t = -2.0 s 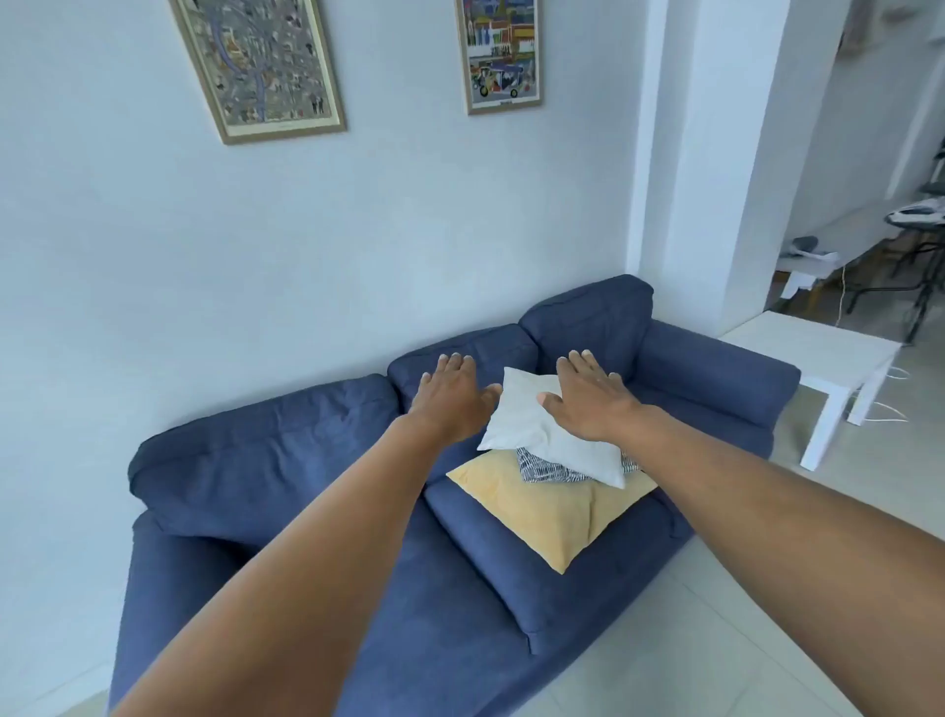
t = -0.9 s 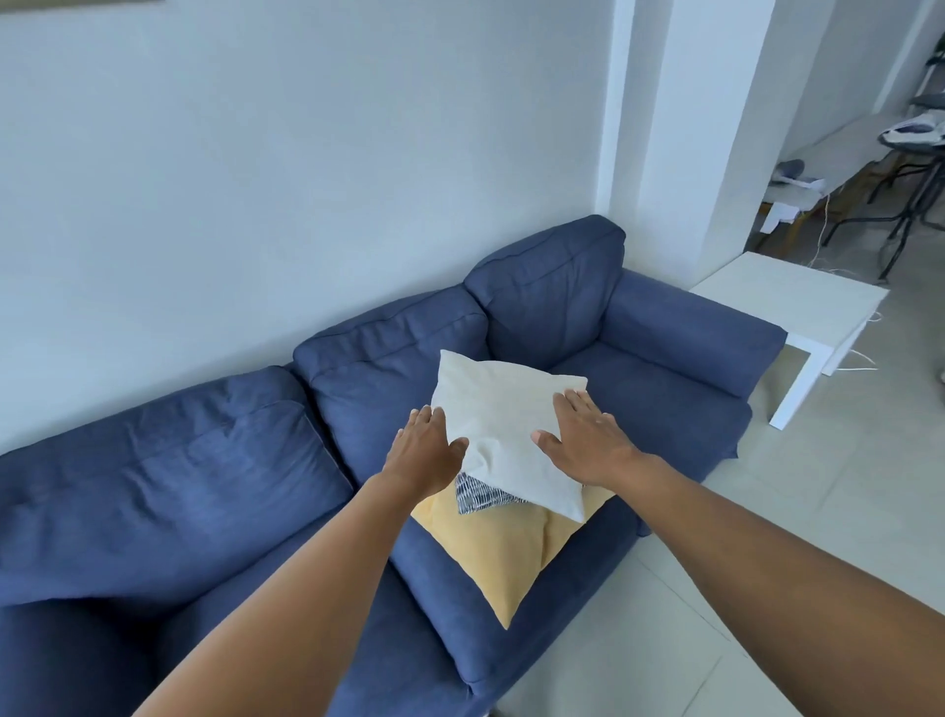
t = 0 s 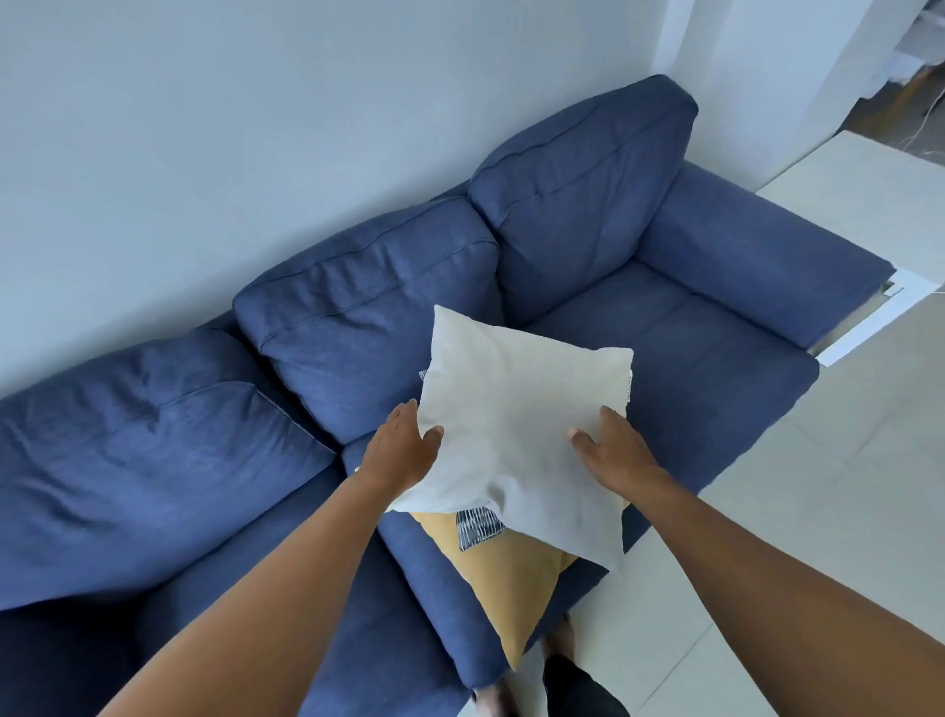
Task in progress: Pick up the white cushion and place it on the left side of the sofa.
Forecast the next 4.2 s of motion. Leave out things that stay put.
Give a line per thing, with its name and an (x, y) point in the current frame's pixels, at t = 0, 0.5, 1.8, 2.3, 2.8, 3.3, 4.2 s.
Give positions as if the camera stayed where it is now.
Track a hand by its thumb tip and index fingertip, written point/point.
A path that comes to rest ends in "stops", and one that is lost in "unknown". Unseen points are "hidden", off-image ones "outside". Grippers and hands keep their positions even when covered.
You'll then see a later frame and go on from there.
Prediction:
white cushion: (520, 432) (524, 427) (169, 543) (115, 562) (170, 549) stops
left hand: (436, 424)/(414, 411) (452, 401)/(446, 414) (10, 649)/(29, 631) outside (93, 606)/(87, 596) (88, 609)/(87, 610) (177, 587)/(164, 554)
right hand: (574, 430)/(590, 432) (584, 397)/(593, 428) (238, 519)/(229, 504) (161, 551)/(163, 525) (209, 531)/(210, 518) (215, 525)/(217, 523) (274, 543)/(310, 501)

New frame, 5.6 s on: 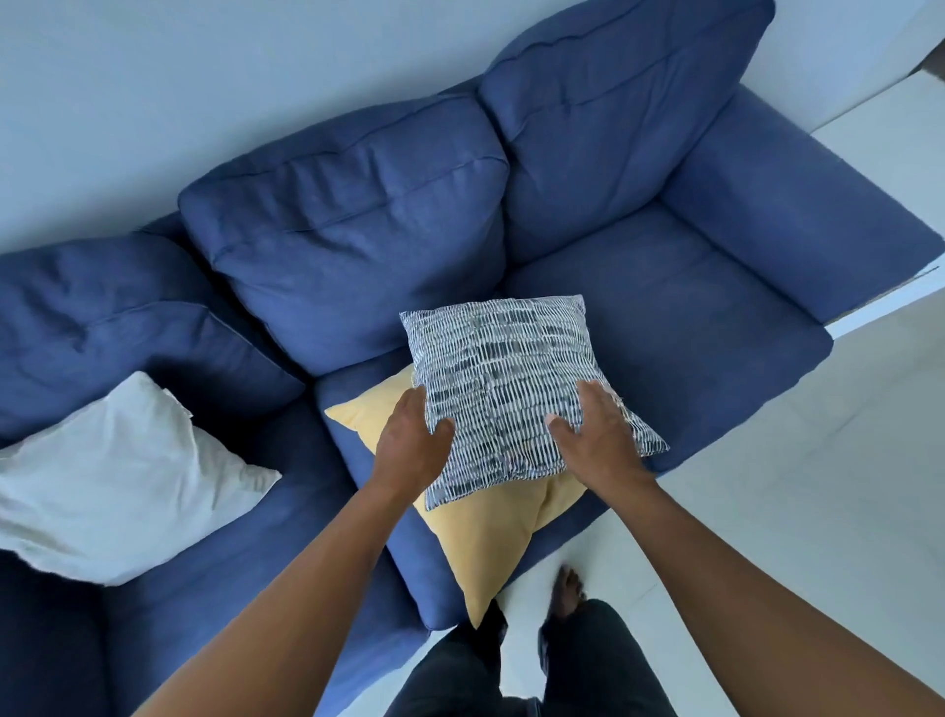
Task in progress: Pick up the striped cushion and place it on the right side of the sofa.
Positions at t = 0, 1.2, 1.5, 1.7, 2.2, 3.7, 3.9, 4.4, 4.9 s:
black and white striped cushion: (509, 392) (522, 392) (536, 374) (542, 355) (585, 317) (717, 159) (688, 162) (637, 178) (629, 179)
left hand: (446, 418)/(426, 392) (501, 331)/(477, 336) (473, 356)/(453, 367) (474, 365)/(465, 363) (512, 344)/(508, 329) (702, 197)/(673, 182) (669, 196)/(651, 180) (623, 200)/(610, 191) (617, 190)/(609, 198)
right hand: (552, 414)/(582, 381) (558, 429)/(556, 429) (590, 373)/(585, 373) (603, 330)/(597, 323) (675, 282)/(666, 285) (800, 142)/(797, 128) (766, 141)/(764, 128) (702, 158)/(697, 160) (685, 152)/(684, 154)

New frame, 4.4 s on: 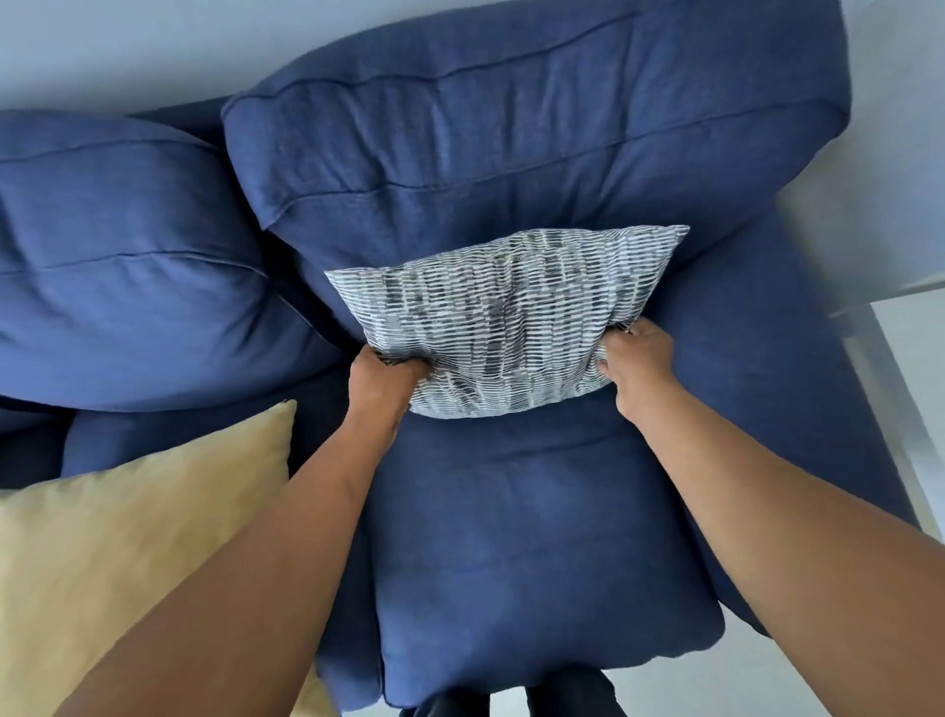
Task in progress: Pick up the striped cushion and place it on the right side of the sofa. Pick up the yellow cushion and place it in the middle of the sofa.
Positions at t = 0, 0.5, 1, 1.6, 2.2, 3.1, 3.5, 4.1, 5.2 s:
yellow cushion: (140, 562) (140, 562) (140, 562) (140, 562) (140, 562) (140, 562) (140, 562) (157, 587) (60, 436)
left hand: (430, 372)/(415, 350) (439, 347)/(431, 349) (402, 417)/(365, 392) outside outside outside outside (17, 629)/(30, 616) outside
right hand: (601, 339)/(598, 335) (582, 318)/(587, 315) (534, 365)/(558, 325) (301, 661)/(333, 546) outside outside/(1, 661) outside/(79, 610) (175, 536)/(263, 536) (91, 501)/(136, 465)

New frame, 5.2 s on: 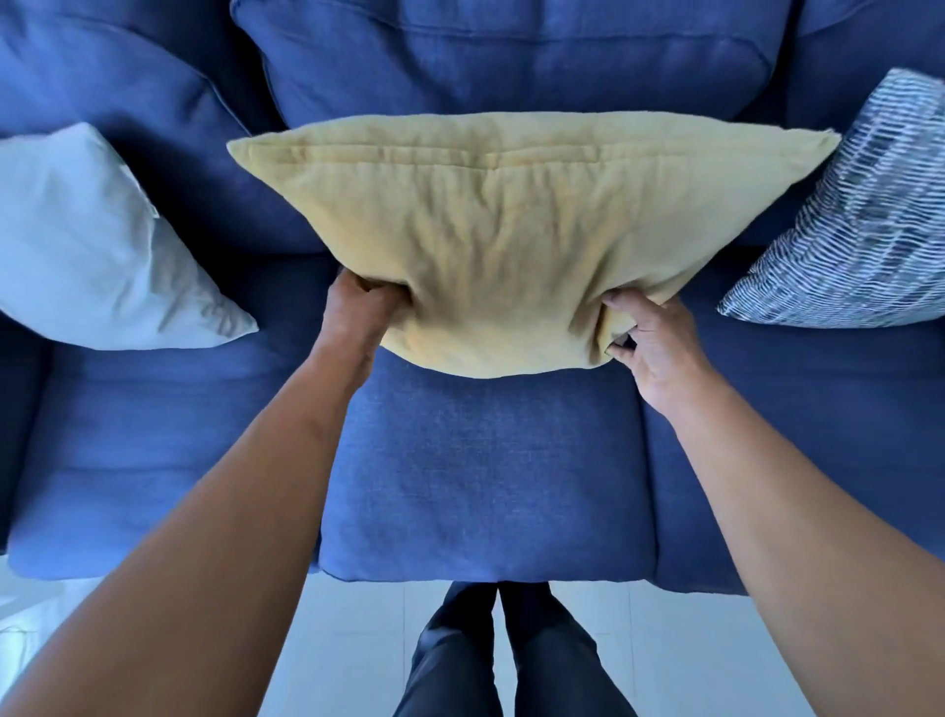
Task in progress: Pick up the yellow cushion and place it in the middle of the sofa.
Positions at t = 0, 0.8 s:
left hand: (409, 308)/(401, 276) (395, 278)/(377, 272)
right hand: (604, 297)/(616, 277) (602, 283)/(614, 300)

